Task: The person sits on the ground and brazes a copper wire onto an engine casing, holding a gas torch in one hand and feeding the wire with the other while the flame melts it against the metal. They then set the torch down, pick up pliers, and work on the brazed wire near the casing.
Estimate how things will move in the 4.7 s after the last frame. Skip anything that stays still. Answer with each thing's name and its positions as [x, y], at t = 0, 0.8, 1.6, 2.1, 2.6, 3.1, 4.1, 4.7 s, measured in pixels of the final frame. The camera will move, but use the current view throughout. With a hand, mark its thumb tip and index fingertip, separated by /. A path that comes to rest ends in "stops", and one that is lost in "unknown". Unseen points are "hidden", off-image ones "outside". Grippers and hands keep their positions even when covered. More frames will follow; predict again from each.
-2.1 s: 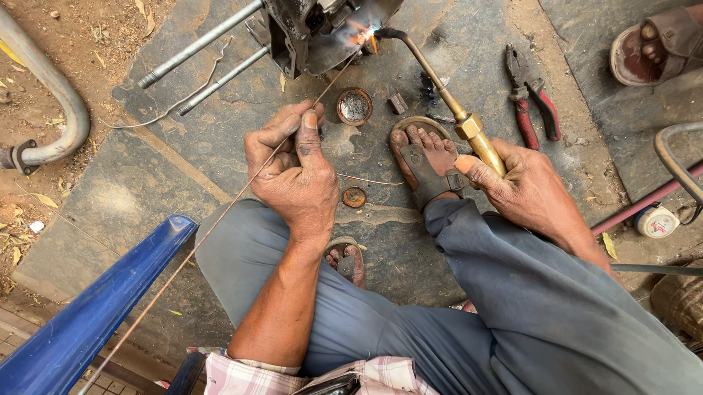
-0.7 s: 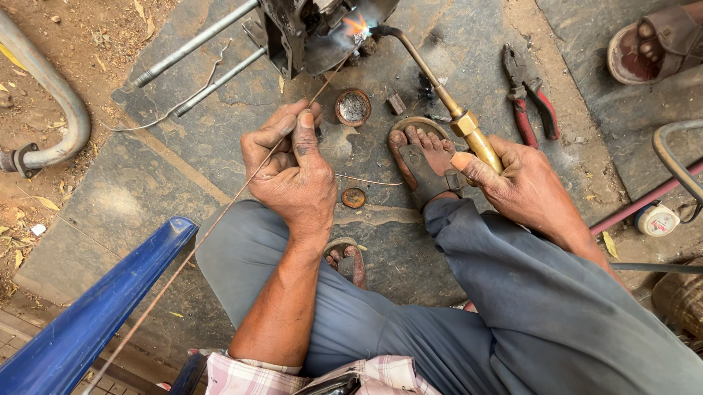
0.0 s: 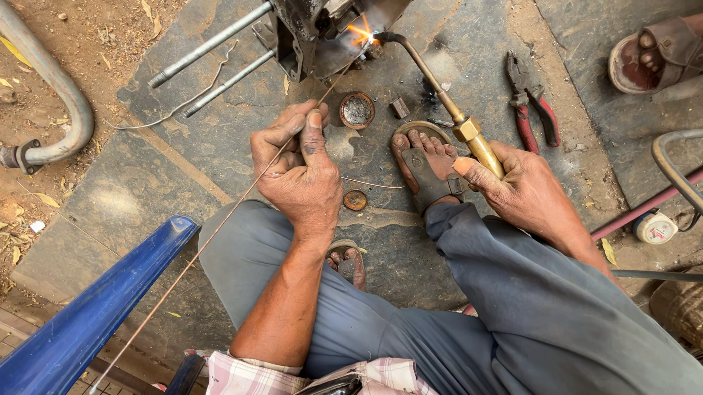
brass gas torch: [460, 120] [464, 120] [469, 118] [483, 109] [486, 103] [488, 102] [500, 104] [499, 105]
long copper brazing rod: [227, 216] [228, 220] [233, 215] [222, 228] [226, 221] [235, 223] [244, 213] [244, 213]
left hand: [316, 118]/[302, 121] [319, 118]/[303, 124] [323, 114]/[309, 121] [318, 115]/[297, 118] [325, 108]/[306, 111] [329, 104]/[313, 107] [339, 101]/[325, 106] [339, 101]/[325, 106]
right hand: [458, 164]/[480, 179] [463, 169]/[489, 182] [464, 168]/[489, 179] [477, 174]/[499, 178] [484, 156]/[500, 154] [483, 162]/[498, 142] [493, 156]/[507, 156] [493, 156]/[510, 163]

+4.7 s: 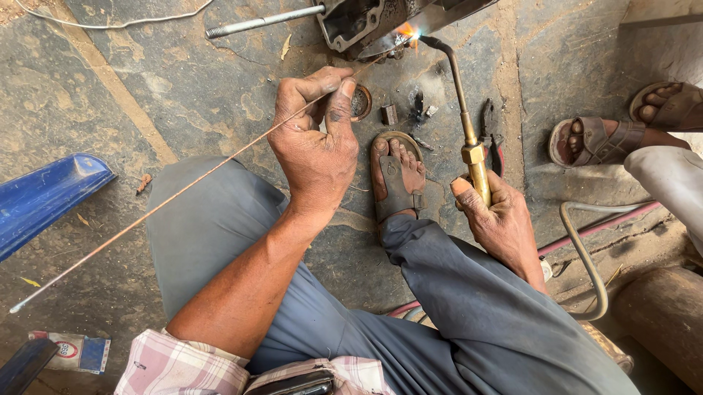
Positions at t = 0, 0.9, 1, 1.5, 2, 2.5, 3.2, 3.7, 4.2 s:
brass gas torch: [470, 142] [464, 142] [464, 142] [465, 142] [468, 140] [461, 143] [454, 143] stops
left hand: [349, 88]/[334, 87] [344, 89]/[329, 88] [340, 87]/[324, 88] [348, 89]/[333, 88] [341, 89]/[326, 88] [339, 92]/[324, 91] [331, 92]/[314, 89] stops
right hand: [456, 183]/[463, 193] [452, 187]/[457, 187] [452, 185]/[458, 189] [452, 186]/[457, 188] [454, 185]/[457, 185] [448, 187]/[453, 190] [442, 186]/[451, 197] stops

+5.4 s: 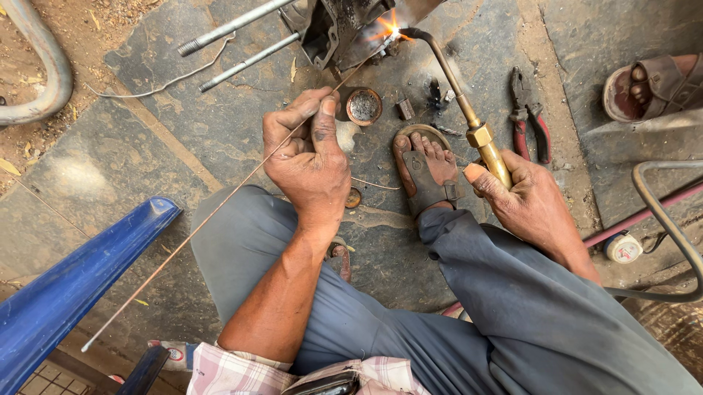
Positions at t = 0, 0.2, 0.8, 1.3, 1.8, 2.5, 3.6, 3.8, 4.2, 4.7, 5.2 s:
long copper brazing rod: [234, 193] [230, 196] [238, 189] [231, 194] [230, 196] [223, 199] [223, 197] [220, 198] [222, 196] [223, 193] [219, 198]
left hand: [330, 104]/[315, 107] [326, 106]/[311, 107] [332, 105]/[318, 106] [327, 106]/[312, 107] [330, 107]/[315, 108] [325, 110]/[309, 112] [318, 112]/[304, 115] [316, 114]/[303, 120] stops

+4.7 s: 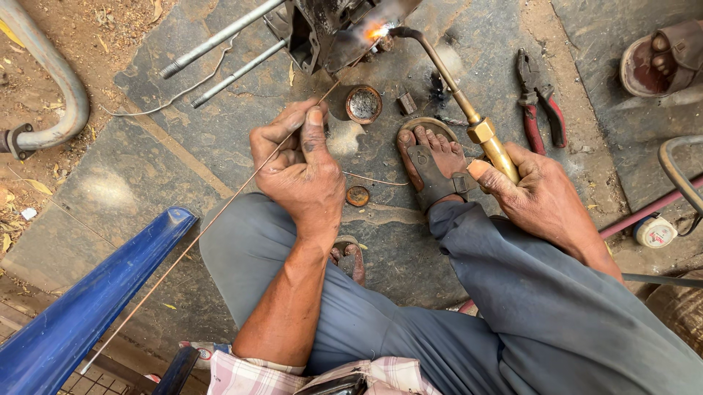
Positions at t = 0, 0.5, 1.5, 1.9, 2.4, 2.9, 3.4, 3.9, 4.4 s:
long copper brazing rod: [228, 202] [225, 207] [226, 205] [224, 205] [220, 210] [221, 210] [222, 207] [216, 214] [215, 213]
right hand: [473, 170]/[499, 183] [471, 172]/[494, 182] [471, 172]/[491, 176] [470, 172]/[492, 182] [471, 174]/[488, 178] [471, 173]/[487, 175] [471, 172]/[489, 175] [469, 174]/[481, 167] [468, 172]/[480, 172]

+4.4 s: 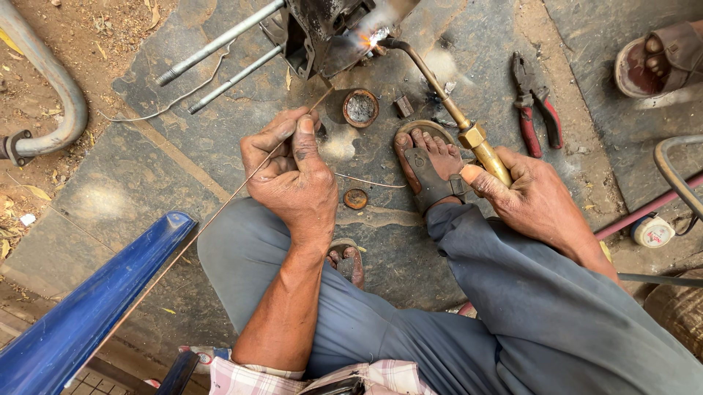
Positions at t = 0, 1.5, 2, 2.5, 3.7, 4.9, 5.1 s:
long copper brazing rod: [213, 217] [215, 215] [217, 214] [215, 215] [216, 212] [224, 208] [220, 213]
right hand: [465, 174]/[477, 173] [466, 175]/[476, 167] [467, 175]/[478, 171] [465, 177]/[478, 170] [466, 172]/[485, 180] [467, 170]/[492, 180] [469, 170]/[492, 180]

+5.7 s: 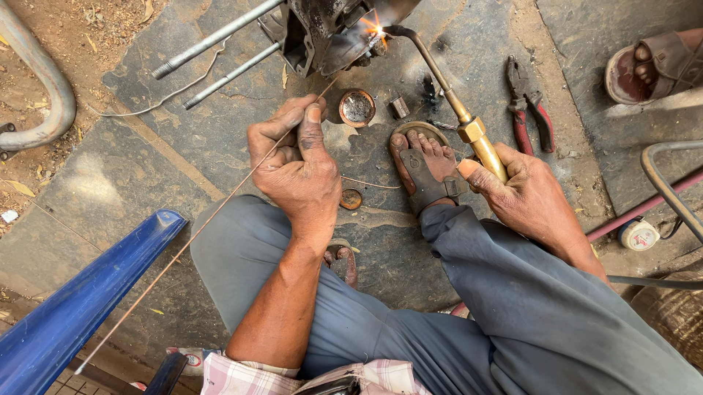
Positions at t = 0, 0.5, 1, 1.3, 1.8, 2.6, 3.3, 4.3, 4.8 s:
right hand: [463, 169]/[487, 182] [462, 171]/[488, 183] [463, 173]/[488, 184] [462, 184]/[481, 182] [469, 170]/[492, 181] [470, 171]/[490, 178] [467, 176]/[476, 161] [470, 169]/[486, 176] [468, 168]/[485, 175]

